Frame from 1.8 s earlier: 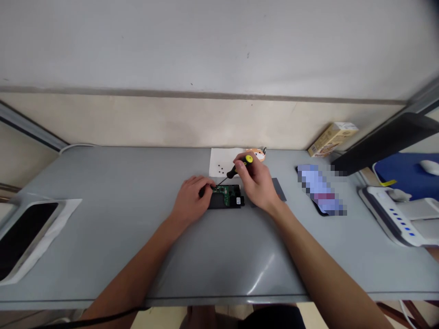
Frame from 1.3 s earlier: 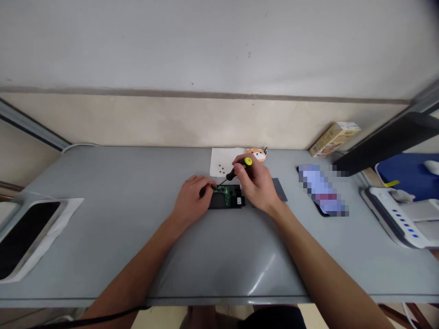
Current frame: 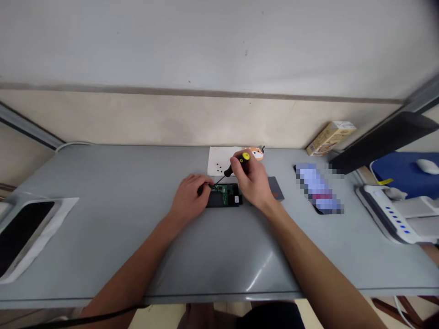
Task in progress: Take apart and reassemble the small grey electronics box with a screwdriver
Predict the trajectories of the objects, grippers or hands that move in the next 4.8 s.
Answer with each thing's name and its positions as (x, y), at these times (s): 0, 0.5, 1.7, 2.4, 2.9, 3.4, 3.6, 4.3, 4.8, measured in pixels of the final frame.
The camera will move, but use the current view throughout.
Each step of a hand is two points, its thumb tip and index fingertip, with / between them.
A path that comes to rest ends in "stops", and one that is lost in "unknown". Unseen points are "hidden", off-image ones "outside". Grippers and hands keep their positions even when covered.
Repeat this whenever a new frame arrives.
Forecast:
black and yellow screwdriver: (230, 170) (232, 170) (223, 169) (223, 171) (227, 171) (225, 161) (223, 165) (231, 169) (227, 167)
right hand: (231, 160)/(233, 163) (233, 158)/(234, 163) (217, 161)/(225, 164) (217, 164)/(225, 168) (222, 157)/(231, 164) (235, 138)/(220, 149) (227, 143)/(226, 151) (233, 142)/(236, 154) (225, 146)/(234, 156)

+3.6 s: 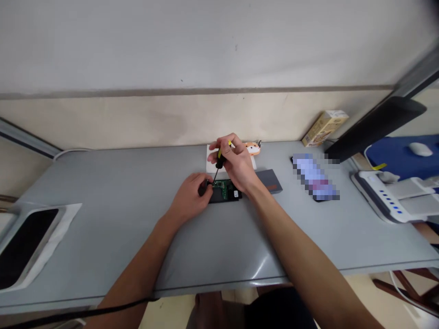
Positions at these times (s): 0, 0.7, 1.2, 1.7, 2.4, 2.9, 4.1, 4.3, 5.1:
black and yellow screwdriver: (220, 161) (228, 164) (224, 162) (226, 161) (229, 158) (226, 158) (222, 160) (230, 161) (227, 163)
right hand: (222, 138)/(223, 147) (228, 137)/(232, 149) (221, 142)/(231, 151) (235, 135)/(231, 148) (241, 133)/(227, 143) (237, 135)/(219, 145) (225, 141)/(227, 148) (227, 140)/(232, 148) (223, 141)/(232, 148)

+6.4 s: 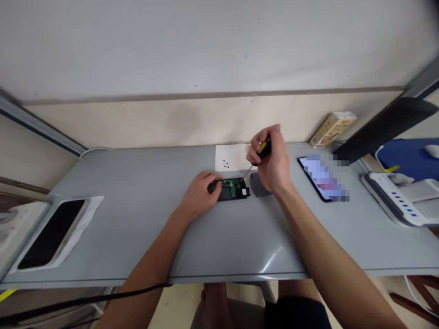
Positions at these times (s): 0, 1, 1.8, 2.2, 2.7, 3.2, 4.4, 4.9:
black and yellow screwdriver: (257, 158) (252, 160) (250, 159) (256, 155) (257, 156) (260, 158) (280, 178) (278, 183)
left hand: (219, 181)/(224, 181) (237, 196)/(238, 184) (237, 195)/(239, 188) (237, 195)/(239, 188) (237, 195)/(239, 188) (237, 195)/(239, 188) (225, 200)/(227, 175) (226, 202)/(225, 171)
right hand: (279, 122)/(261, 143) (255, 140)/(252, 154) (259, 136)/(254, 147) (267, 131)/(255, 145) (267, 131)/(256, 146) (268, 132)/(259, 149) (274, 193)/(266, 166) (267, 195)/(259, 179)

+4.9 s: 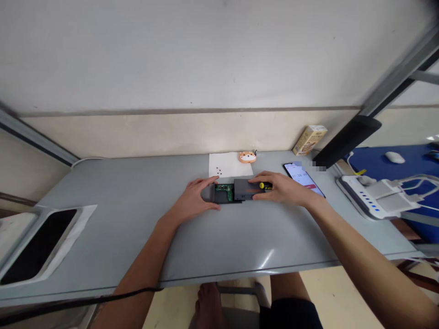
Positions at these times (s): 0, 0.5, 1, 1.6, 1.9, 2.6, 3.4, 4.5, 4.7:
black and yellow screwdriver: (265, 186) (247, 190) (247, 164) (243, 166) (243, 165) (244, 172) (244, 168) (262, 168) (261, 168)
grey electronics box cover: (249, 189) (233, 194) (233, 190) (230, 180) (229, 180) (230, 179) stops
small black screw: (220, 170) (220, 170) (220, 170) (220, 170) (219, 167) (218, 184) hidden hidden hidden
small black screw: (221, 174) (221, 174) (221, 174) (221, 174) (221, 174) (221, 174) (221, 174) (240, 181) (239, 181)
left hand: (219, 207)/(218, 178) (225, 212)/(223, 179) (223, 195)/(221, 187) (214, 177)/(216, 193) (205, 179)/(212, 176) (214, 190)/(216, 181) (213, 189)/(217, 191) (231, 189)/(236, 185) (233, 187)/(237, 185)
right hand: (255, 198)/(248, 184) (237, 194)/(233, 184) (255, 154)/(248, 164) (249, 157)/(243, 165) (251, 156)/(245, 163) (253, 160)/(249, 167) (248, 160)/(245, 167) (267, 154)/(266, 161) (267, 154)/(266, 161)

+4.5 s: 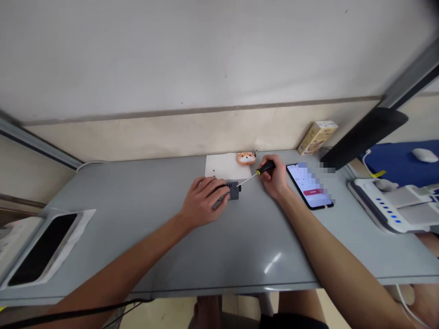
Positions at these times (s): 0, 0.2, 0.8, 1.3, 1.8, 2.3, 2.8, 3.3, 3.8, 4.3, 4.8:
black and yellow screwdriver: (260, 171) (259, 171) (258, 171) (259, 172) (240, 167) (238, 167) (246, 166) (249, 166) (242, 174) (240, 175) (240, 169)
grey electronics box cover: (226, 186) (227, 186) (228, 185) (228, 186) (226, 185) (225, 185) (229, 213) (231, 209) (228, 197) stops
small black screw: (214, 170) (214, 170) (214, 170) (214, 170) (214, 170) (215, 169) (221, 174) (223, 175) (216, 188) hidden hidden
left hand: (225, 195)/(229, 192) (227, 194)/(231, 192) (228, 192)/(233, 188) (226, 193)/(235, 188) (225, 193)/(234, 190) (213, 195)/(215, 187) (218, 192)/(220, 190) (218, 204)/(219, 191) (204, 184)/(215, 188) (206, 192)/(213, 190) (200, 194)/(214, 191)
right hand: (266, 156)/(265, 164) (266, 156)/(264, 164) (265, 156)/(263, 164) (265, 157)/(263, 164) (246, 159)/(241, 165) (247, 158)/(238, 164) (261, 150)/(249, 162) (264, 149)/(254, 162) (254, 154)/(247, 168) (252, 156)/(244, 169) (250, 156)/(242, 166)

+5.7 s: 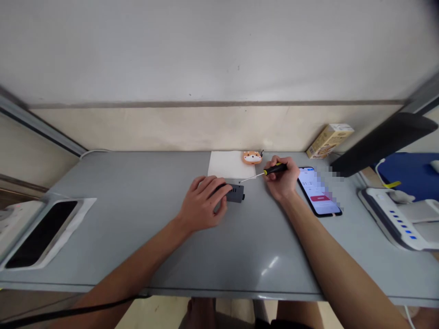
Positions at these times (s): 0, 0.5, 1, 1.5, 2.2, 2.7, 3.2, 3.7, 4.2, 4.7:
black and yellow screwdriver: (268, 171) (266, 172) (266, 173) (276, 168) (281, 190) (265, 197) (247, 204) (264, 196) (270, 193) (263, 195)
left hand: (221, 198)/(232, 189) (227, 197)/(237, 187) (227, 196)/(239, 187) (226, 197)/(234, 187) (222, 186)/(222, 184) (222, 186)/(223, 184) (223, 185)/(225, 185) (217, 186)/(224, 184) (243, 217)/(246, 208) (232, 215)/(236, 212)
right hand: (278, 160)/(276, 166) (277, 160)/(274, 166) (276, 160)/(275, 166) (285, 159)/(284, 164) (283, 176)/(279, 189) (255, 197)/(262, 205) (241, 201)/(240, 211) (260, 190)/(262, 200) (273, 179)/(271, 192) (262, 183)/(262, 196)

